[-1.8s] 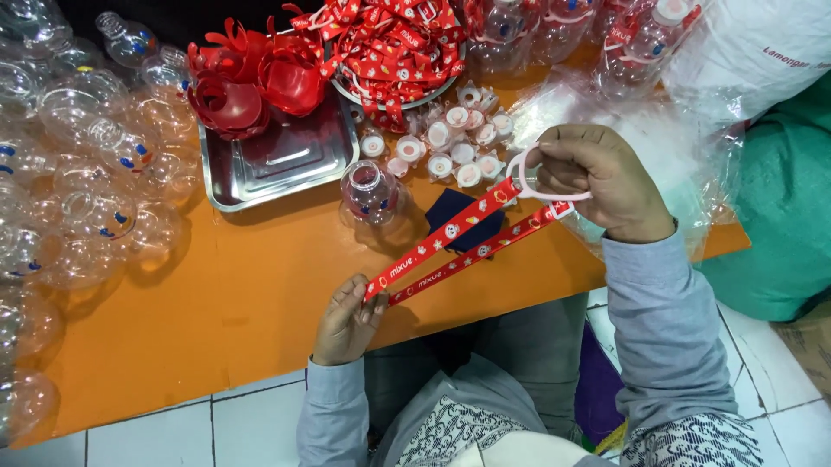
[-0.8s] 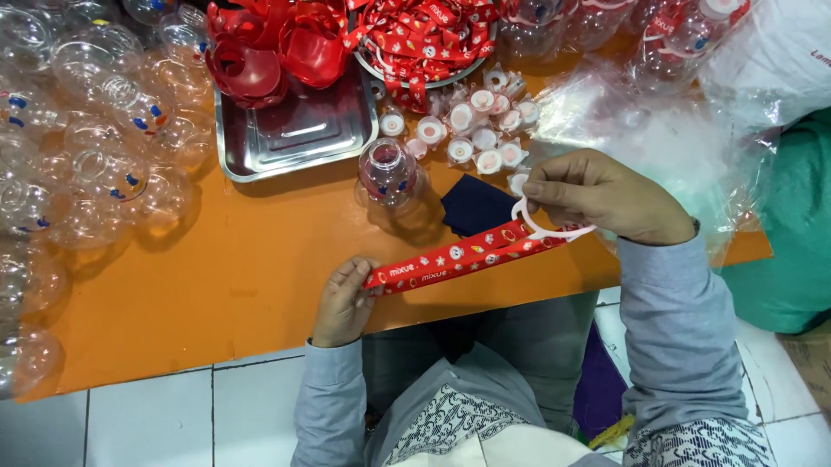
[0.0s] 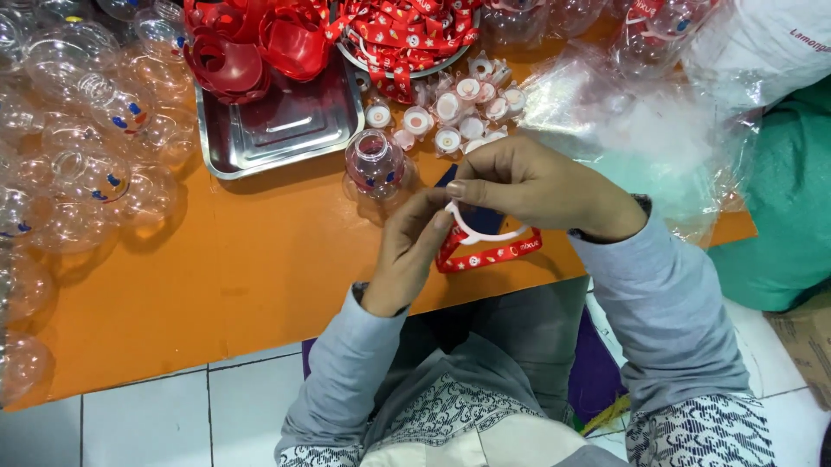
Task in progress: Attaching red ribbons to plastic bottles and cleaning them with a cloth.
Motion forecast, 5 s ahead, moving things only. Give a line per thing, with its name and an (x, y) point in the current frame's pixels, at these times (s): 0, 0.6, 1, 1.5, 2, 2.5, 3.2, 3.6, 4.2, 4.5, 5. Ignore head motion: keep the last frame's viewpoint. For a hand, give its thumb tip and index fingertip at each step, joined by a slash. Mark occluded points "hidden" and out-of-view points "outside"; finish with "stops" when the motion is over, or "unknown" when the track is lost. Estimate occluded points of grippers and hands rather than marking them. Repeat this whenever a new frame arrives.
red lanyard with white ring: (483, 246) (425, 250) (398, 251) (379, 231) (386, 232) (398, 240) (402, 242) (402, 245) (404, 244) (405, 243) (413, 239)
clear snowman bottle with red cape: (377, 166) (377, 166) (377, 166) (377, 166) (377, 166) (377, 166) (377, 166) (377, 166) (372, 184) (373, 181) (379, 178)
left hand: (445, 212)/(465, 198) (400, 212)/(404, 221) (376, 172)/(368, 178) (345, 154)/(346, 135) (335, 143)/(339, 154) (334, 151)/(339, 157) (342, 173)/(344, 186) (337, 174)/(336, 187) (328, 169)/(344, 191) (347, 185)/(344, 180) (394, 219)/(366, 153)
right hand: (454, 187)/(450, 209) (434, 210)/(429, 214) (384, 168)/(389, 171) (367, 148)/(382, 155) (376, 130)/(384, 147) (393, 142)/(397, 156) (391, 165)/(396, 181) (404, 163)/(411, 174) (407, 145)/(408, 181) (405, 155)/(409, 172) (422, 162)/(427, 173)

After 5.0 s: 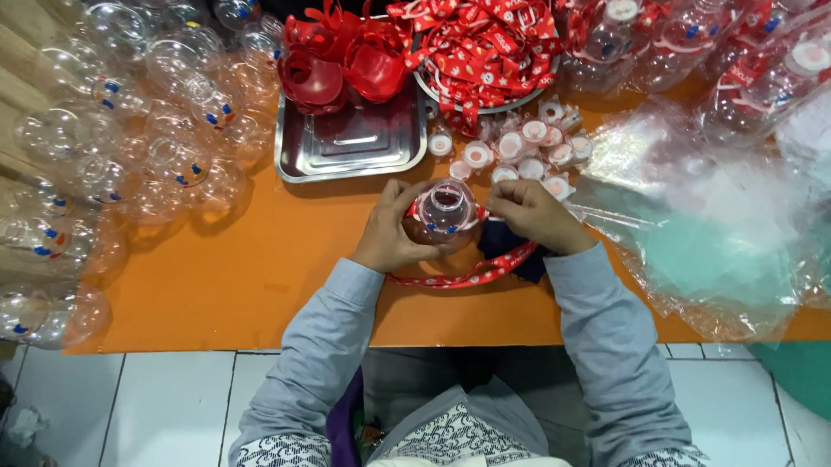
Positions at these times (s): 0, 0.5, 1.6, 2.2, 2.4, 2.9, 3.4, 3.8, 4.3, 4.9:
red lanyard with white ring: (465, 276) (463, 273) (454, 267) (465, 267) (465, 267) (456, 264) (452, 264) (452, 265) (482, 260) (481, 261)
left hand: (450, 254)/(434, 184) (448, 243)/(423, 177) (417, 215)/(408, 195) (463, 237)/(442, 175) (467, 238)/(447, 179) (459, 244)/(437, 174) (456, 250)/(434, 171) (455, 252)/(434, 170) (456, 253)/(432, 169) (445, 248)/(426, 162)
right hand: (487, 201)/(491, 212) (461, 217)/(470, 169) (445, 249)/(463, 162) (484, 211)/(478, 195) (493, 207)/(487, 192) (470, 215)/(470, 174) (444, 234)/(459, 173) (445, 233)/(457, 179) (535, 164)/(520, 152) (557, 153)/(561, 149)

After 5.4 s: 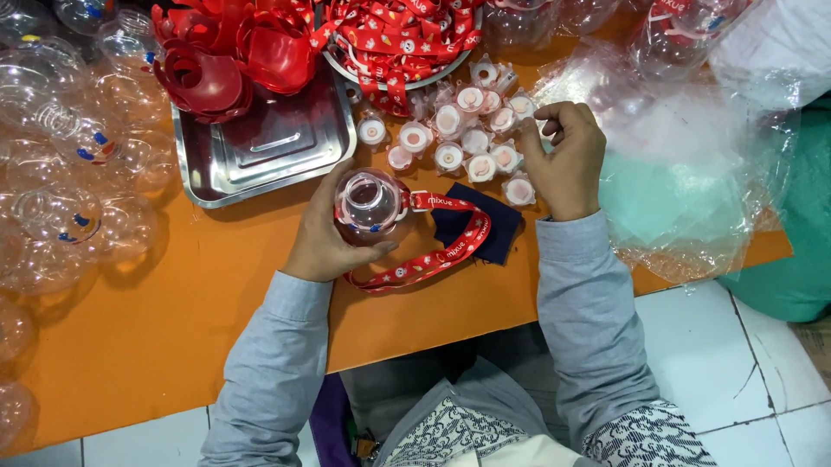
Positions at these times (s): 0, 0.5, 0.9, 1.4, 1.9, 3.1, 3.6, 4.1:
red lanyard with white ring: (435, 259) (432, 262) (429, 265) (428, 264) (413, 270) (410, 270) stops
white bottle cap: (519, 191) (519, 190) (516, 193) (452, 173) (354, 195) (354, 193) (354, 193) (362, 190)
left hand: (393, 249)/(350, 159) (389, 252)/(349, 162) (390, 252)/(352, 164) (393, 251)/(357, 169) (397, 248)/(366, 169) stops
right hand: (531, 120)/(537, 119) (506, 189)/(528, 161) (502, 205)/(517, 174) (456, 190)/(449, 148) (361, 211)/(338, 168) (358, 216)/(339, 115) (350, 221)/(349, 110) (350, 219)/(361, 115)

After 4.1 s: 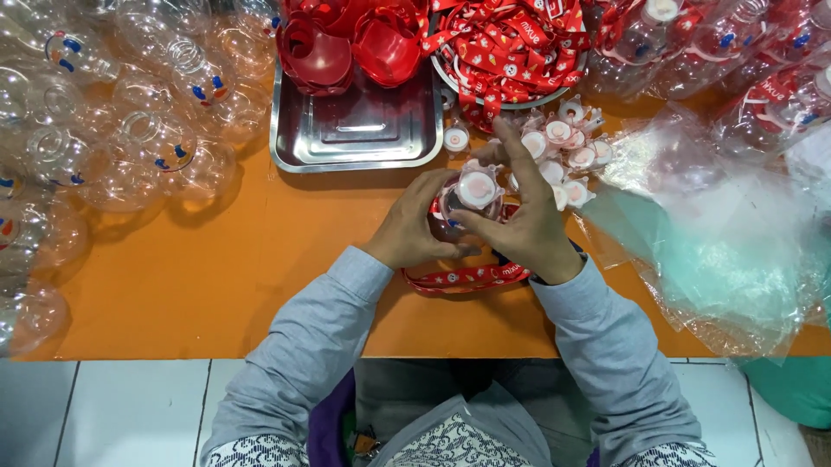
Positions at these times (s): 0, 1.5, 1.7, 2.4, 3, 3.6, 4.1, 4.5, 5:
red lanyard with white ring: (470, 278) (460, 296) (460, 287) (453, 282) (458, 269) (453, 269) (459, 267) (471, 260) (463, 260)
clear snowman bottle with red cape: (462, 208) (453, 227) (448, 208) (451, 201) (451, 183) (448, 184) (453, 186) (446, 187) (441, 185)
clear plastic bag: hidden hidden hidden hidden hidden hidden (725, 243) (725, 243) (741, 226)
left hand: (468, 252)/(462, 174) (417, 199)/(419, 151) (426, 193)/(443, 180) (405, 179)/(414, 219) (401, 170)/(405, 210) (407, 170)/(408, 198) (384, 166)/(394, 183) (384, 173)/(395, 191) (351, 172)/(366, 183)
right hand: (448, 214)/(495, 121) (516, 179)/(481, 158) (502, 197)/(481, 161) (498, 181)/(479, 209) (496, 173)/(490, 171) (494, 173)/(490, 176) (508, 175)/(510, 171) (608, 221)/(662, 203) (675, 246)/(759, 236)

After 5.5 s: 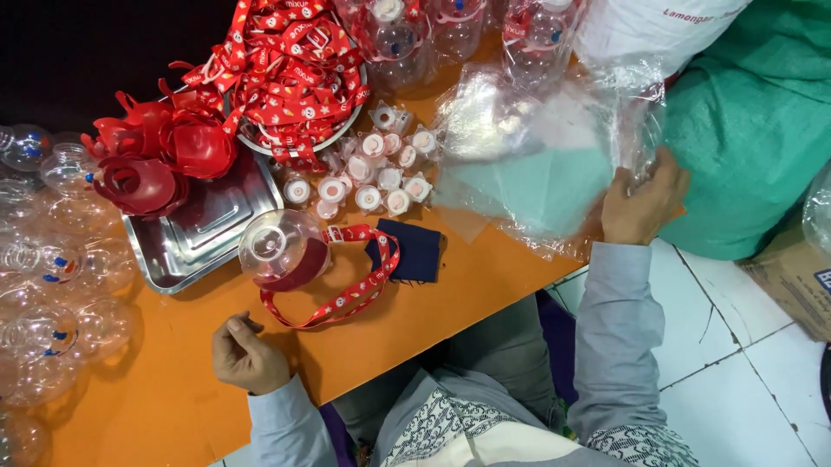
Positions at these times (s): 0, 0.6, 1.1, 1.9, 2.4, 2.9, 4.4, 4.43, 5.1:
clear plastic bag: (558, 156) (541, 163) (535, 165) (539, 163) (546, 161) (542, 158) (565, 179) stops
left hand: (230, 322)/(247, 316) (253, 330)/(267, 323) (250, 329)/(271, 326) (473, 227)/(473, 221) (447, 214)/(455, 209) (492, 201)/(492, 195) (496, 198)/(503, 190) stops
right hand: (624, 169)/(660, 149) (484, 211)/(509, 176) (498, 217)/(532, 177) (515, 244)/(545, 210) (524, 232)/(530, 219) (539, 217)/(530, 212) (511, 246)/(520, 236) (512, 243)/(523, 232) (607, 228)/(593, 226)

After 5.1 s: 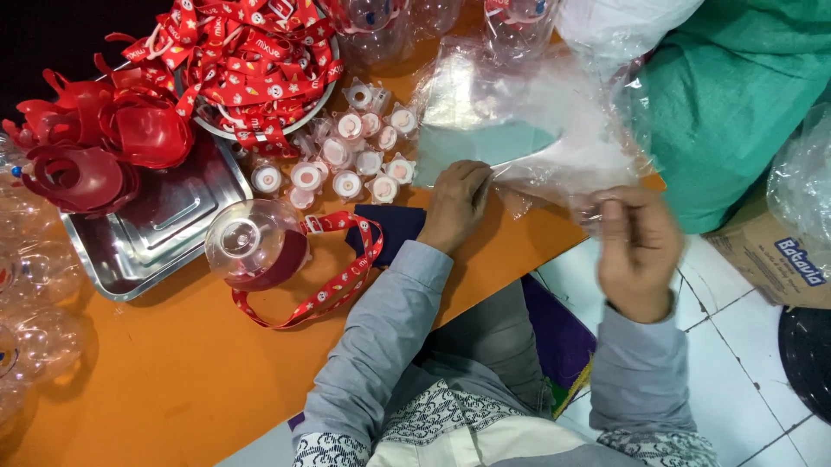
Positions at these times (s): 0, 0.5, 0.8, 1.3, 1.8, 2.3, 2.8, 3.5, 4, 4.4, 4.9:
clear plastic bag: (571, 153) (559, 159) (526, 189) (459, 257) (380, 310) (371, 319) (384, 343) (411, 329) (403, 307) (405, 276) (323, 230)
left hand: (488, 179)/(494, 173) (385, 188)/(457, 174) (385, 220)/(411, 206) (351, 312)/(354, 277) (291, 364)/(308, 364) (244, 359)/(253, 339) (234, 365)/(246, 344) (199, 429)/(291, 381) (278, 339)/(279, 324) (273, 323)/(287, 319) (187, 263)/(200, 259)
right hand: (612, 201)/(597, 200) (721, 117)/(703, 122) (658, 134)/(646, 139) (552, 170)/(544, 171) (484, 192)/(470, 222) (476, 189)/(458, 224) (415, 234)/(327, 278) (327, 342)/(325, 363) (335, 298)/(320, 315) (320, 288)/(320, 293) (248, 217)/(226, 207)

